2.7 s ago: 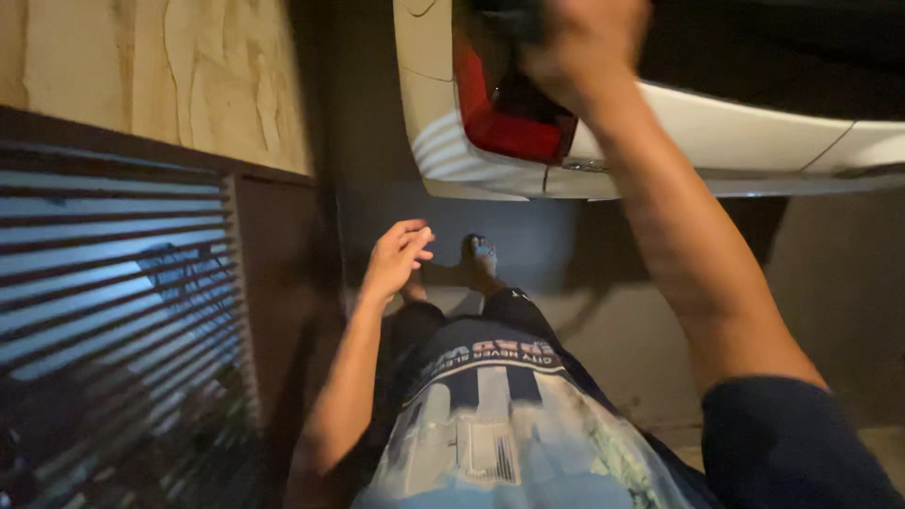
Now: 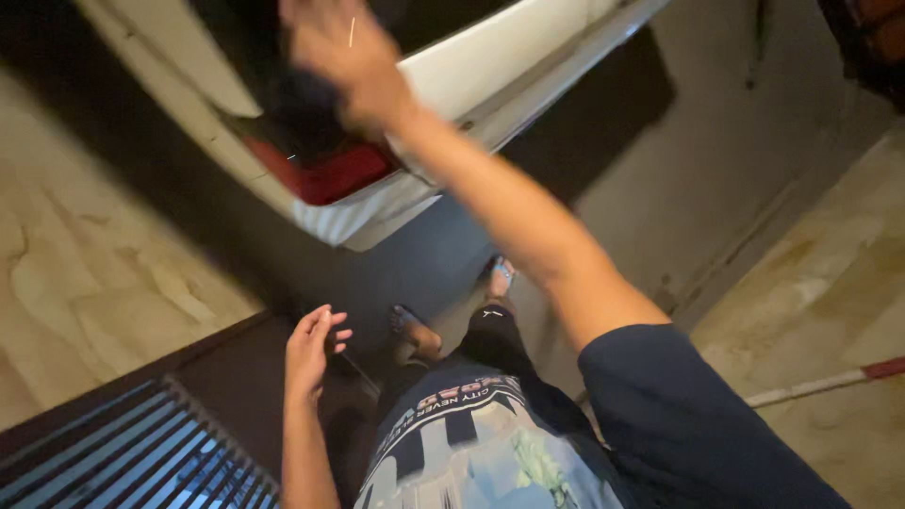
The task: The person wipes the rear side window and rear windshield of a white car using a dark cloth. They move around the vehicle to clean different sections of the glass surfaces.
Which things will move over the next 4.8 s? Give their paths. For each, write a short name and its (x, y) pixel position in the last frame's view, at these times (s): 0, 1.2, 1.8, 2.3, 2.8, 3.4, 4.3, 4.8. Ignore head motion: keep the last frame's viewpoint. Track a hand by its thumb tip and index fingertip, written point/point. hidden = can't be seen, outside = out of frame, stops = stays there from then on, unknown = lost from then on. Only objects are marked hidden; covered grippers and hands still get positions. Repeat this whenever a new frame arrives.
dark cloth: (308, 96) outside (596, 102) outside outside (686, 33) (517, 283) (303, 236)
left hand: (326, 316)/(333, 309) outside (620, 93)/(606, 74) (710, 50)/(683, 25) (712, 73)/(684, 63) (663, 69)/(649, 81) (521, 302)/(477, 307) (328, 292)/(279, 298)
right hand: (362, 132)/(325, 93) (701, 161)/(698, 145) (702, 119)/(691, 117) outside unknown

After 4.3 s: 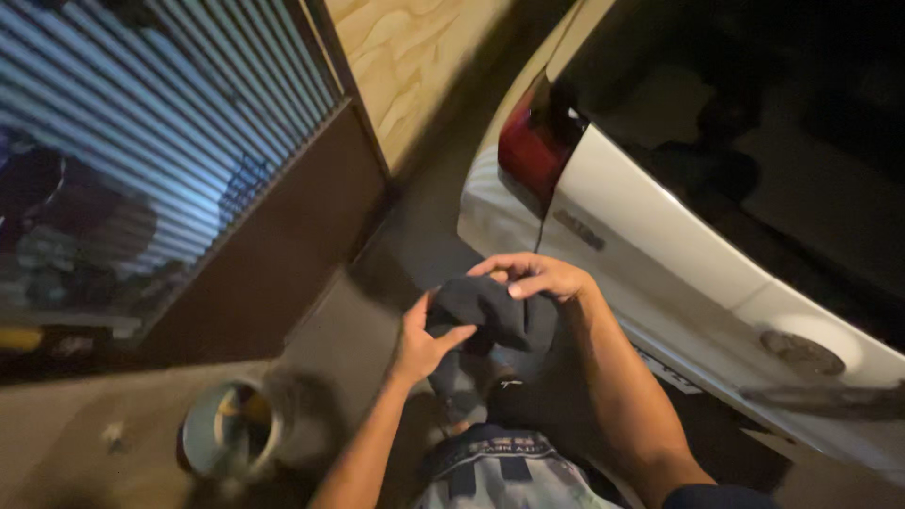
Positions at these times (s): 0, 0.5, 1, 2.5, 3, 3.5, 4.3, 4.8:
dark cloth: (489, 314) (479, 142) outside outside outside outside outside outside
left hand: (471, 329)/(456, 293) (437, 178)/(424, 148) (504, 72)/(509, 57) outside outside outside outside outside
right hand: (516, 296)/(479, 278) (526, 146)/(512, 142) outside outside outside outside outside outside

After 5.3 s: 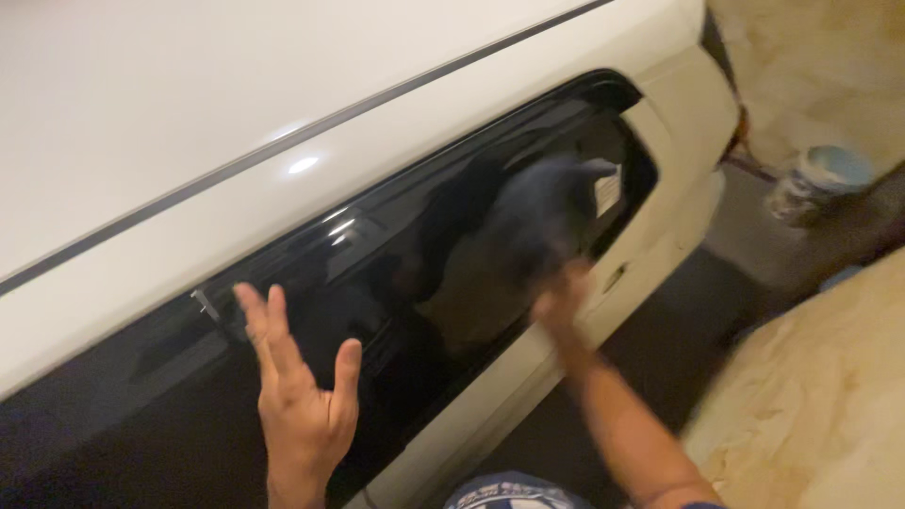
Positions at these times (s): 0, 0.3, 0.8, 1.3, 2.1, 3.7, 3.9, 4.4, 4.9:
dark cloth: (544, 212) (350, 346) (500, 224) (436, 271) (455, 323) (544, 222) (392, 390) (523, 293) (609, 272)
left hand: (353, 341)/(270, 285) (293, 353)/(246, 296) (302, 355)/(242, 298) (291, 358)/(250, 298) (319, 420)/(280, 360) (399, 331)/(379, 280) (392, 333)/(375, 281) (399, 333)/(386, 283) (401, 337)/(391, 286)
right hand: (524, 258)/(529, 223) (324, 416)/(306, 361) (473, 237)/(476, 201) (424, 285)/(438, 262) (450, 345)/(450, 323) (516, 230)/(535, 212) (403, 376)/(394, 349) (528, 318)/(533, 284) (582, 305)/(583, 282)

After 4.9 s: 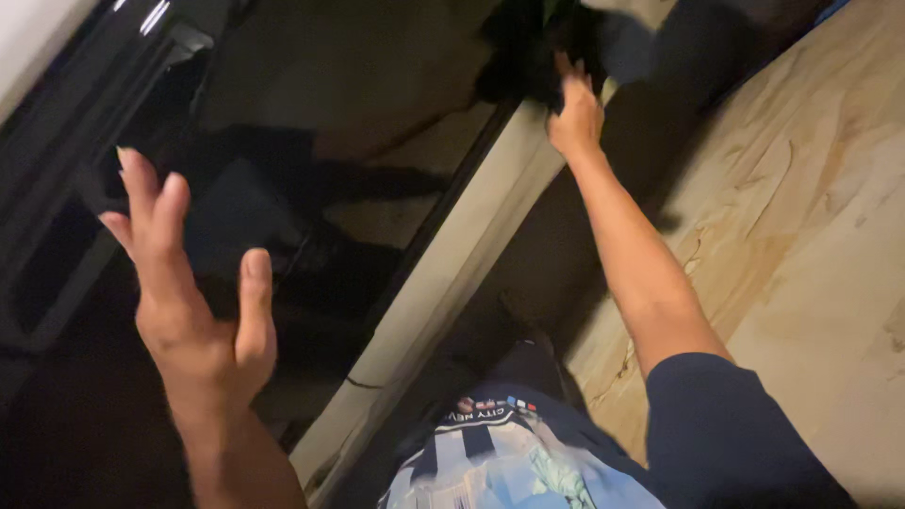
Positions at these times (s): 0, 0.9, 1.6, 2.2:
dark cloth: (573, 49) outside outside outside
left hand: (263, 250)/(189, 187) (501, 130)/(472, 69) (513, 102)/(480, 40) (499, 139)/(467, 83)
right hand: (542, 109)/(539, 75) outside outside outside

